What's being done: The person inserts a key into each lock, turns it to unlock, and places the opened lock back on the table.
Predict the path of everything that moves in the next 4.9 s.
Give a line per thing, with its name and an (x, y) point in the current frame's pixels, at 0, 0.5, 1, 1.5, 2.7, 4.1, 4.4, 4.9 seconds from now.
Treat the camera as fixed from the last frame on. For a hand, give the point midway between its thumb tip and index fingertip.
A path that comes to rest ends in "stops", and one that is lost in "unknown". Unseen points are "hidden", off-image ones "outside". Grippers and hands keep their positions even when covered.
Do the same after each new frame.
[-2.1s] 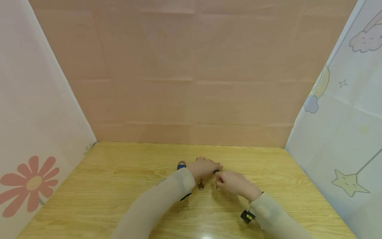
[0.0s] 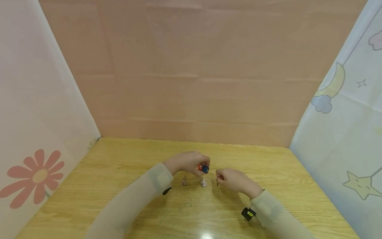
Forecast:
small keys on a ring: (217, 182) (216, 182) (216, 181) (216, 176) (216, 167) (212, 167) stops
right hand: (222, 182) (222, 182) (220, 182) (220, 178) (217, 169) (213, 170) (214, 168) (213, 171)

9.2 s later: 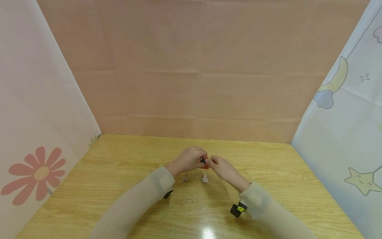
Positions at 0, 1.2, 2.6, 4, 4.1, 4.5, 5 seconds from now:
right hand: (211, 166) (209, 166) (208, 164) (221, 163) (221, 164) (220, 164) (216, 158)

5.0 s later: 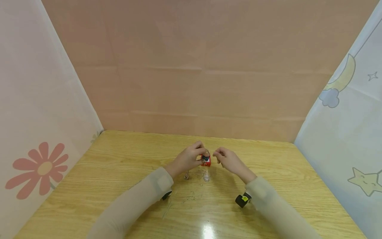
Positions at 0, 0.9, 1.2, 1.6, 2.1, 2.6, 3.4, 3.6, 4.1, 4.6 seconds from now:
small blue padlock: (205, 158) (207, 159) (207, 158) (208, 159) (208, 160) (208, 158) (210, 156) (217, 157) (224, 166) (224, 166)
small keys on a ring: (205, 161) (205, 162) (205, 162) (205, 162) (206, 163) (208, 161) (211, 159) (218, 159) (224, 170) (225, 172)
left hand: (210, 160) (212, 161) (212, 161) (212, 162) (212, 162) (212, 161) (215, 159) (220, 160) (223, 168) (224, 168)
right hand: (217, 156) (212, 153) (212, 153) (212, 151) (210, 150) (222, 152) (234, 167) stops

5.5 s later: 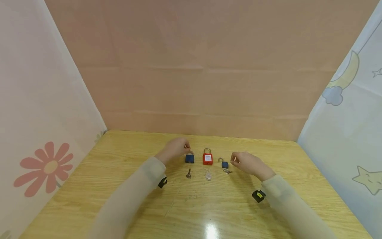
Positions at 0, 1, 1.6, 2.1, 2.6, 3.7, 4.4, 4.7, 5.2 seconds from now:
large silver key: (208, 175) (207, 173) (207, 172) (207, 173) (223, 158) stops
left hand: (193, 152) (192, 151) (192, 151) (192, 150) (193, 150) (209, 159) (212, 162) stops
right hand: (235, 165) (214, 175) (214, 178) (214, 178) (226, 160) stops

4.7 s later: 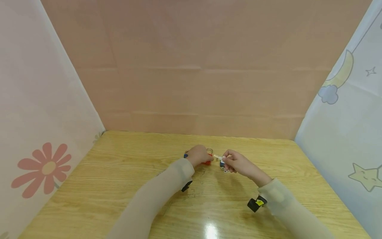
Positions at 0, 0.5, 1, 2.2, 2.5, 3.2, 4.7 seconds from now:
red padlock: (208, 158) (207, 157) (206, 158) (206, 149) stops
large silver key: (220, 158) (219, 157) (220, 156) (221, 160) (218, 160) (211, 161) (209, 159)
left hand: (211, 160) (211, 159) (208, 163) (209, 146) (209, 146) (210, 148) (211, 149)
right hand: (226, 161) (226, 160) (226, 159) (226, 162) (223, 164) (214, 165) (210, 162)

